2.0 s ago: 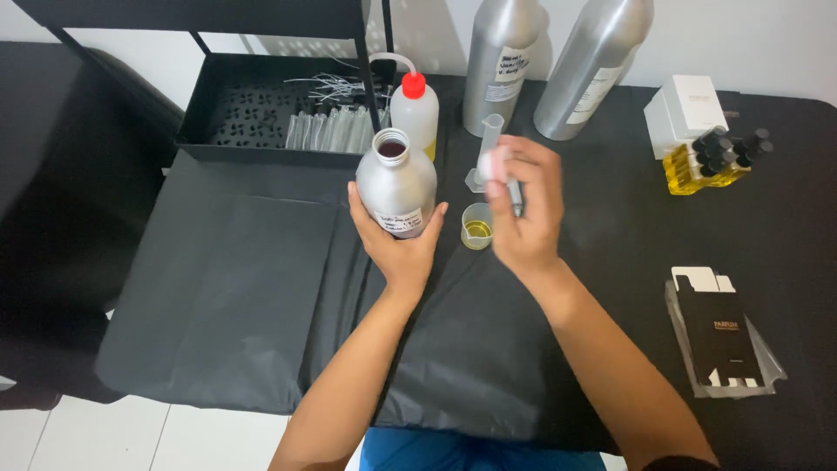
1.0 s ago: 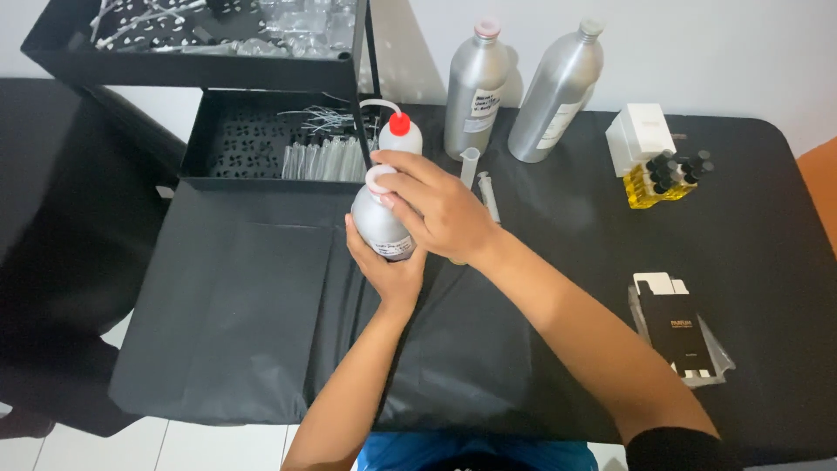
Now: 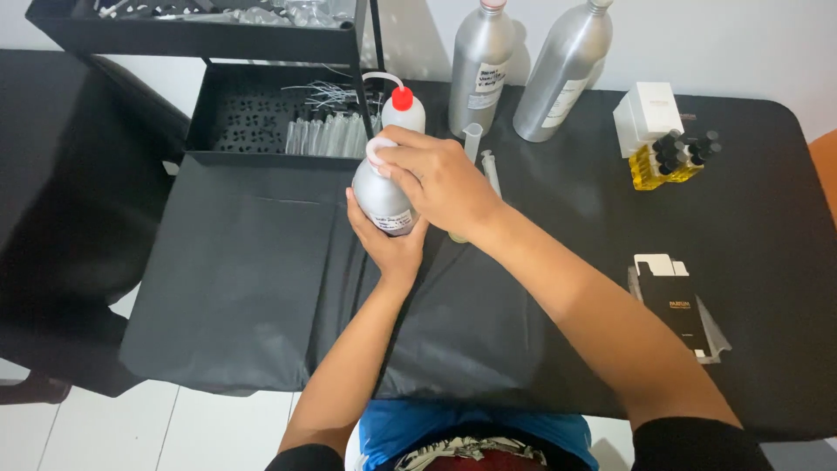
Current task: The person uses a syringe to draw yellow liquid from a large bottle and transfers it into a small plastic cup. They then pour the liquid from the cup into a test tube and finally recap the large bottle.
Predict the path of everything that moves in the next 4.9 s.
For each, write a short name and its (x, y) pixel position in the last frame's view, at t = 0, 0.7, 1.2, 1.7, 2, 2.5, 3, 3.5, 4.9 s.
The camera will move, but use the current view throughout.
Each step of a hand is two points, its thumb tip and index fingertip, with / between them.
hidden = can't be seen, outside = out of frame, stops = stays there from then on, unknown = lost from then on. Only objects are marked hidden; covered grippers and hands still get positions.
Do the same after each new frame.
left hand: (429, 202)/(348, 191) (429, 203)/(348, 191) (430, 206)/(347, 190) (430, 205)/(347, 190) (428, 206)/(347, 189) (428, 203)/(347, 191) (427, 204)/(346, 191) (426, 206)/(350, 194) (411, 208)/(347, 198)
right hand: (383, 166)/(373, 162) (381, 165)/(374, 164) (377, 166)/(389, 159) (384, 167)/(388, 162) (378, 167)/(375, 142) (372, 164)/(369, 151) (365, 159)/(378, 143) (361, 165)/(383, 145) (378, 137)/(392, 157)

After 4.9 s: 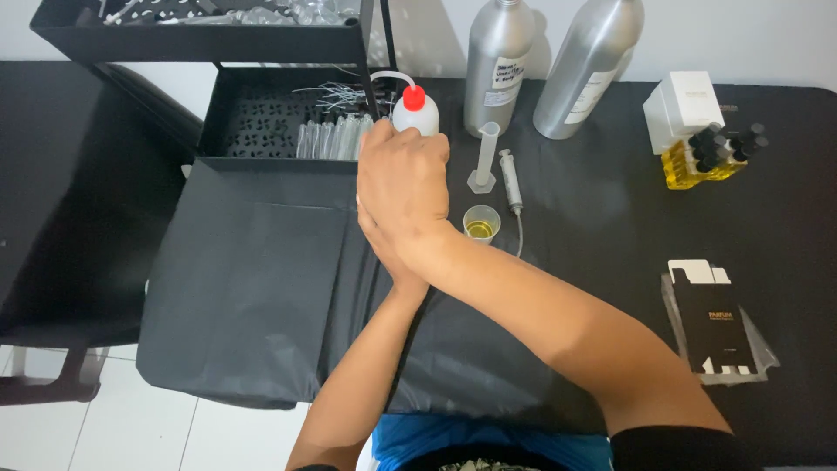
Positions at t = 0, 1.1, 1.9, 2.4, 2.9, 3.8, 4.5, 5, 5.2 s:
left hand: (422, 215)/(355, 207) (437, 215)/(379, 197) (410, 217)/(358, 210) stops
right hand: (383, 145)/(398, 165) (396, 159)/(395, 157) (372, 155)/(388, 168) (361, 166)/(385, 148) (365, 170)/(371, 133) (376, 172)/(373, 141) (367, 177)/(388, 147) (378, 173)/(380, 146) (375, 173)/(388, 146)

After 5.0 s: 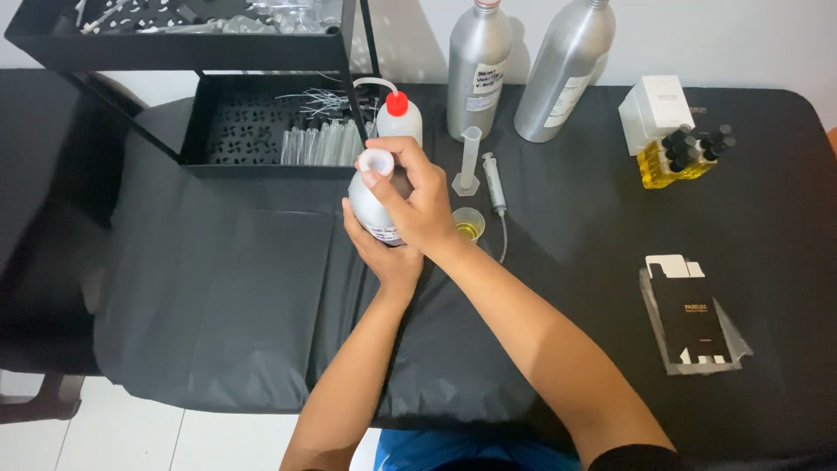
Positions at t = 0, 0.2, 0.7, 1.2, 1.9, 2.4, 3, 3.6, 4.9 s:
white bottle stopper with red ring: (375, 164) (377, 162) (378, 162) (377, 165) (378, 165) (377, 165) (417, 152) (393, 163) (391, 161)
labeled aluminum bottle: (381, 205) (380, 204) (381, 205) (381, 206) (381, 204) (379, 206) (401, 192) (390, 207) (389, 209)
left hand: (416, 210)/(345, 205) (418, 210)/(347, 206) (416, 210)/(347, 206) (420, 211)/(348, 203) (420, 211)/(347, 204) (422, 214)/(346, 206) (442, 209)/(365, 191) (438, 216)/(356, 200) (434, 218)/(356, 207)
right hand: (368, 173)/(369, 146) (364, 173)/(377, 146) (373, 171)/(370, 147) (366, 174)/(375, 148) (365, 175)/(382, 147) (368, 175)/(382, 150) (434, 149)/(448, 84) (384, 176)/(393, 170) (387, 173)/(395, 174)

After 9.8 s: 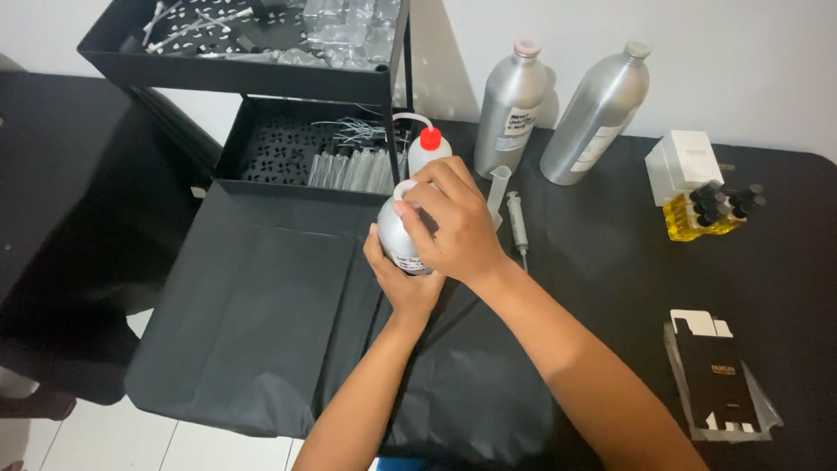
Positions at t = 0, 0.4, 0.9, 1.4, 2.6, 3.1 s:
left hand: (453, 244)/(373, 227) (450, 241)/(374, 226) (452, 247)/(374, 227) (451, 247)/(375, 227) (446, 244)/(373, 229) (432, 244)/(375, 232)

